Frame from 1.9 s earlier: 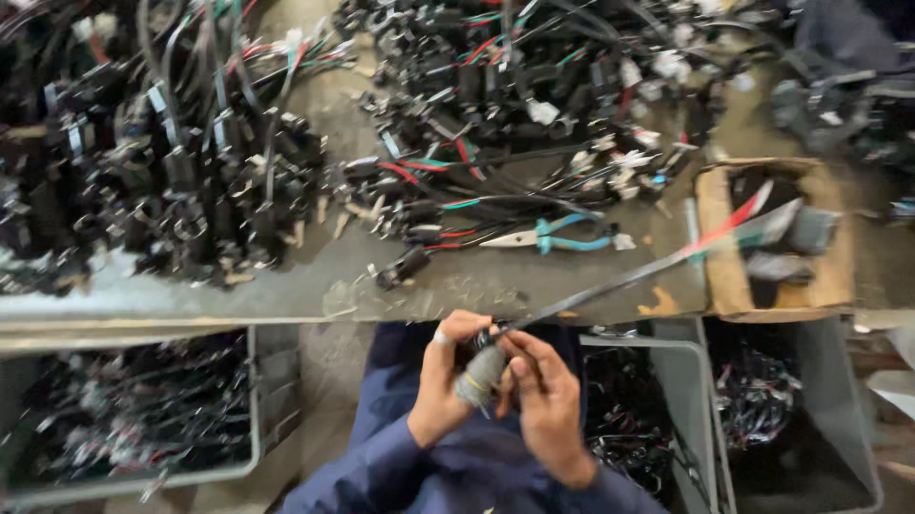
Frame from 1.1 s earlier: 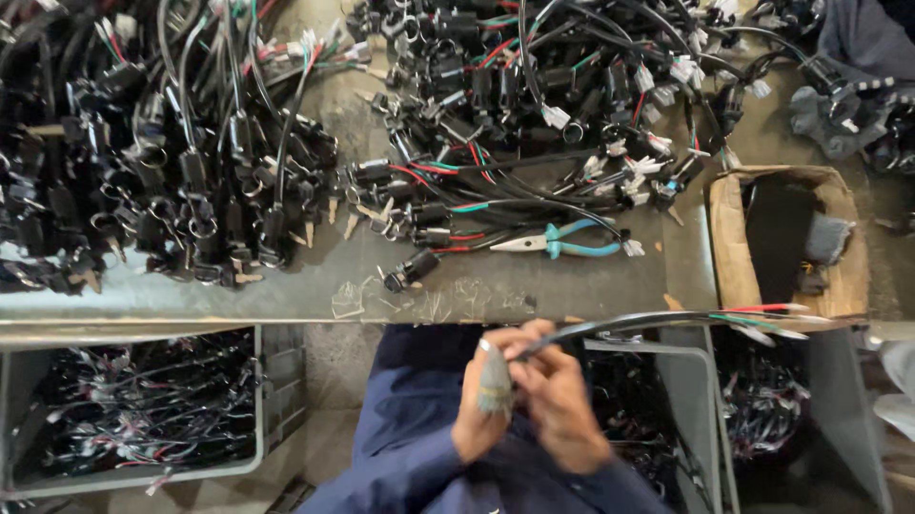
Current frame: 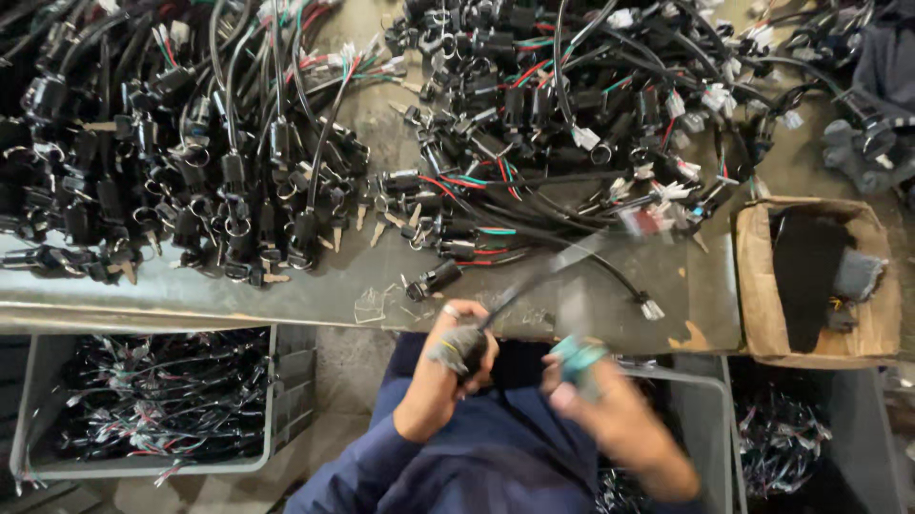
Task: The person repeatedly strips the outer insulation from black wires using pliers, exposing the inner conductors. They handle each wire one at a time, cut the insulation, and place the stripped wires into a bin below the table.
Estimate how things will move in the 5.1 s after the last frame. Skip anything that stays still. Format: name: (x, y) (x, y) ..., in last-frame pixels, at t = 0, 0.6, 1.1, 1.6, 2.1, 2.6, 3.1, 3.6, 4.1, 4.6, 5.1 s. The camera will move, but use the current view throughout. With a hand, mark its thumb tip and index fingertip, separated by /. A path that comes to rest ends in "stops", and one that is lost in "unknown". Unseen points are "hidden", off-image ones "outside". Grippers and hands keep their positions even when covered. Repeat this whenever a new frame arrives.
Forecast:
teal-handled needle-nose pliers: (576, 350) (554, 386) (546, 378) (539, 379) (534, 379) (534, 385) (566, 392) (543, 358) (562, 353) (557, 288) (585, 259)
black key switch with cable: (475, 340) (502, 389) (494, 364) (497, 357) (494, 353) (502, 364) (524, 391) (487, 355) (460, 349) (379, 287) (287, 218)
left hand: (473, 326)/(480, 316) (517, 387)/(524, 358) (505, 376)/(499, 357) (494, 375)/(491, 346) (476, 380)/(484, 335) (503, 379)/(500, 350) (541, 427)/(555, 378) (500, 386)/(504, 330) (468, 358)/(464, 318) (392, 188)/(427, 145) (486, 232)/(498, 180)
right hand: (555, 392)/(548, 361) (552, 393)/(543, 364) (565, 396)/(551, 367) (551, 396)/(545, 371) (539, 410)/(537, 373) (540, 400)/(532, 370) (536, 388)/(526, 368) (548, 373)/(536, 356) (549, 369)/(557, 346) (566, 320)/(574, 279) (576, 297)/(561, 272)

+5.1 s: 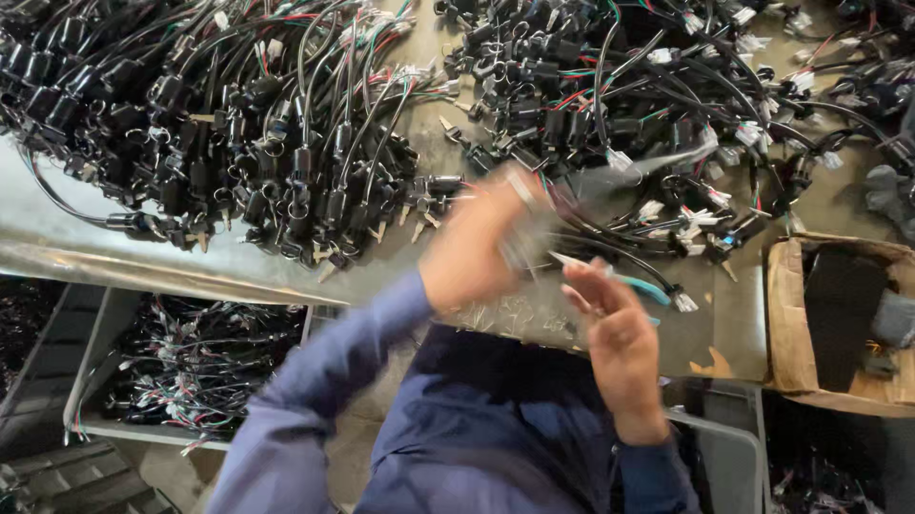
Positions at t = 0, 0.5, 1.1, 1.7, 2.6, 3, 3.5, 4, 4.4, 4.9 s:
teal-handled needle-nose pliers: (608, 278) (608, 278) (608, 278) (608, 278) (608, 278) (608, 278) (608, 278) (608, 278) (625, 283) (578, 417)
black key switch with cable: (536, 221) (591, 401) (569, 396) (546, 400) (548, 360) (547, 376) (572, 407) (564, 410) (526, 351) (549, 399)
left hand: (528, 254)/(542, 209) (594, 422)/(591, 397) (561, 414)/(570, 403) (553, 414)/(553, 382) (559, 379)/(548, 347) (553, 410)/(555, 363) (588, 426)/(586, 392) (564, 377)/(573, 362) (518, 346)/(522, 344) (555, 425)/(565, 386)
right hand: (603, 314)/(592, 293) (779, 327)/(723, 346) (635, 370)/(605, 376) (557, 406)/(563, 393) (567, 394)/(551, 366) (544, 420)/(547, 382) (576, 431)/(569, 410) (568, 407)/(560, 379) (612, 312)/(643, 289) (578, 451)/(575, 409)

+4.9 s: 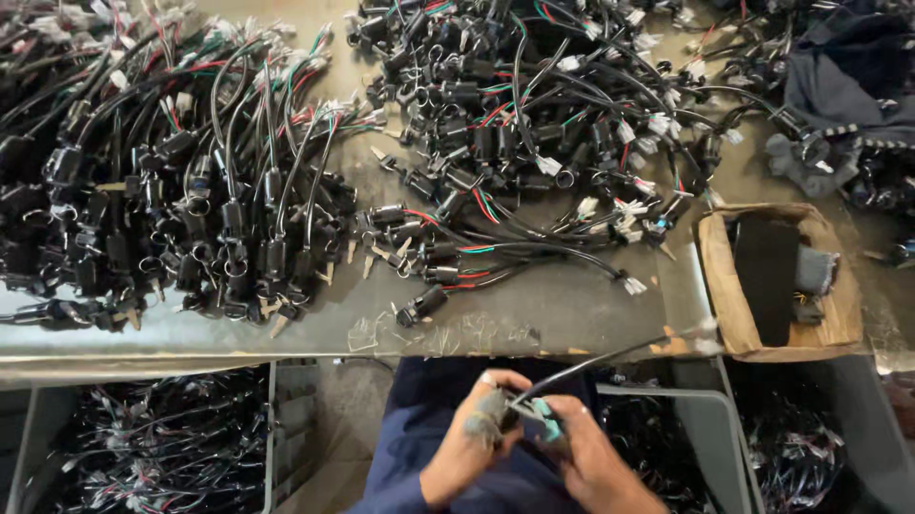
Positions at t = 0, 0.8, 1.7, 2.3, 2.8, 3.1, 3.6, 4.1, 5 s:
teal-handled needle-nose pliers: (542, 415) (552, 414) (544, 411) (534, 412) (539, 412) (528, 416) (550, 428) (542, 422) (554, 388)
black key switch with cable: (512, 403) (499, 398) (495, 391) (488, 379) (508, 397) (493, 383) (523, 416) (507, 409) (518, 383)
left hand: (522, 428)/(525, 387) (502, 414)/(503, 397) (496, 407)/(492, 384) (484, 399)/(485, 366) (501, 421)/(507, 379) (479, 402)/(480, 360) (526, 444)/(550, 413) (514, 421)/(516, 374) (519, 389)/(533, 360)
right hand: (549, 447)/(540, 406) (570, 434)/(554, 399) (554, 424)/(545, 396) (533, 437)/(533, 404) (529, 429)/(527, 402) (530, 439)/(528, 408) (529, 420)/(528, 404) (538, 426)/(535, 409) (550, 393)/(543, 366)

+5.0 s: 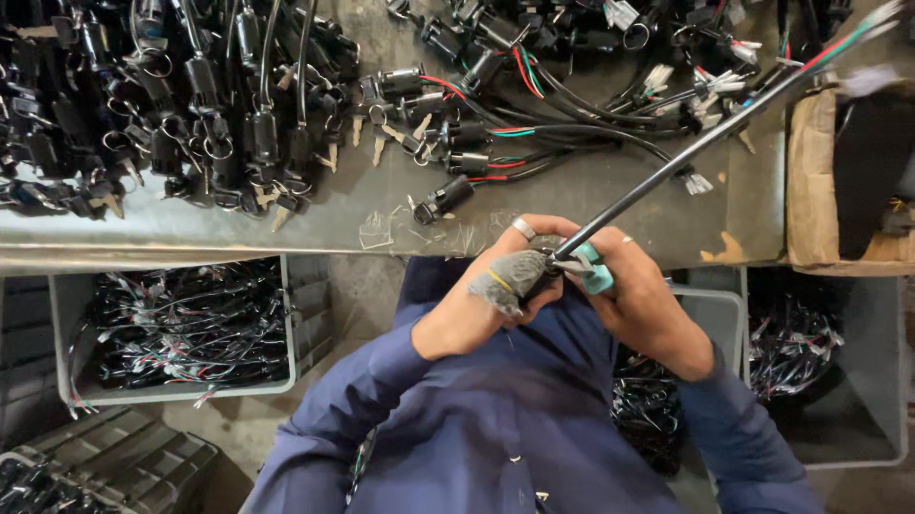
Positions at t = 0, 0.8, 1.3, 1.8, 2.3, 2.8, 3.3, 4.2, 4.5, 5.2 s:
teal-handled needle-nose pliers: (592, 271) (566, 311) (563, 303) (628, 228) (642, 141) (654, 136) (667, 131) stops
black key switch with cable: (549, 263) (529, 297) (518, 276) (246, 84) hidden hidden hidden hidden hidden hidden
black key switch with cable: (497, 29) (497, 29) (497, 29) (512, 1) outside (610, 103) (623, 285) (584, 300) (563, 305) (569, 308)
left hand: (550, 270)/(569, 237) (535, 314)/(545, 294) (528, 295)/(523, 270) (232, 95)/(255, 84) (506, 16)/outside (557, 169)/(612, 109) (596, 322)/(607, 291) (572, 326)/(579, 295) (566, 326)/(570, 292) (573, 336)/(581, 300)
right hand: (579, 272)/(577, 243) (569, 323)/(557, 295) (564, 318)/(569, 300) (601, 238)/(628, 211) (627, 198)/(641, 160) outside/(717, 28) (816, 193)/(743, 214) (604, 298)/(603, 275) (581, 314)/(584, 302) (583, 317)/(590, 312)

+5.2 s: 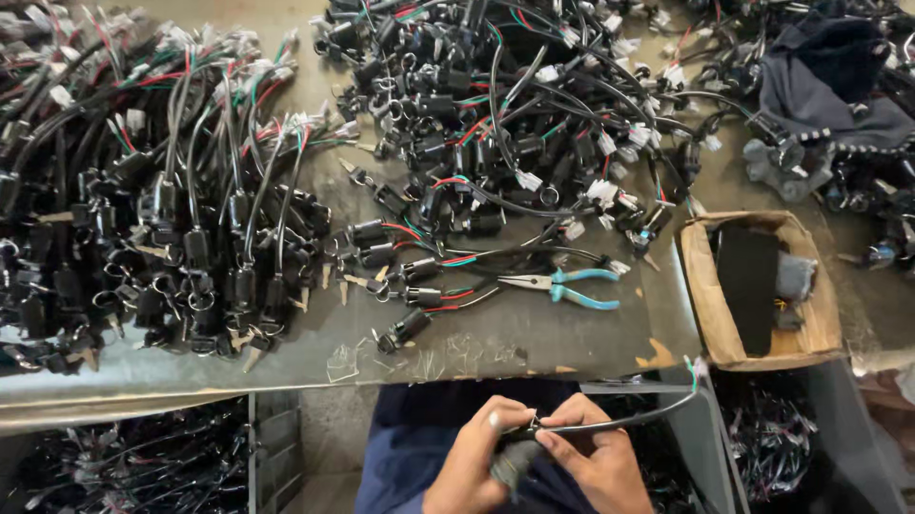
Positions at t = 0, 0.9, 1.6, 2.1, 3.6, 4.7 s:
teal-handled needle-nose pliers: (556, 286) (556, 286) (556, 286) (556, 286) (530, 413) (530, 434)
black key switch with cable: (526, 431) (495, 394) (516, 414) (519, 410) (487, 411) (484, 415)
left hand: (533, 458)/(533, 422) (495, 397)/(495, 385) (526, 427)/(528, 402) (530, 402)/(538, 379) (492, 431)/(493, 392) (478, 426)/(473, 412)
right hand: (542, 438)/(547, 432) (531, 420)/(523, 393) (534, 437)/(524, 422) (527, 421)/(517, 399) (558, 448)/(531, 401) (545, 446)/(540, 426)

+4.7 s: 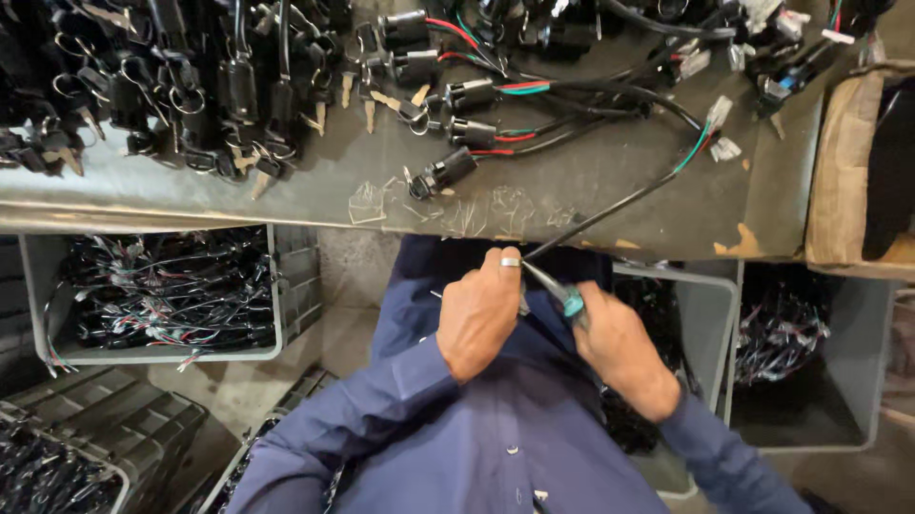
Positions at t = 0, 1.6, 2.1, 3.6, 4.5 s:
teal-handled needle-nose pliers: (569, 301) (625, 246) (632, 151) (640, 137) (640, 137)
black key switch with cable: (518, 268) (251, 31) hidden hidden hidden
black key switch with cable: (472, 94) (472, 94) (478, 81) (581, 331) (534, 291)
left hand: (511, 280)/(508, 264) (327, 119)/(300, 64) (512, 87)/(528, 47) (582, 346)/(600, 327) (547, 320)/(563, 283)
right hand: (577, 313)/(578, 293) (617, 260)/(654, 218) (645, 196)/(664, 150) outside (571, 310)/(583, 294)

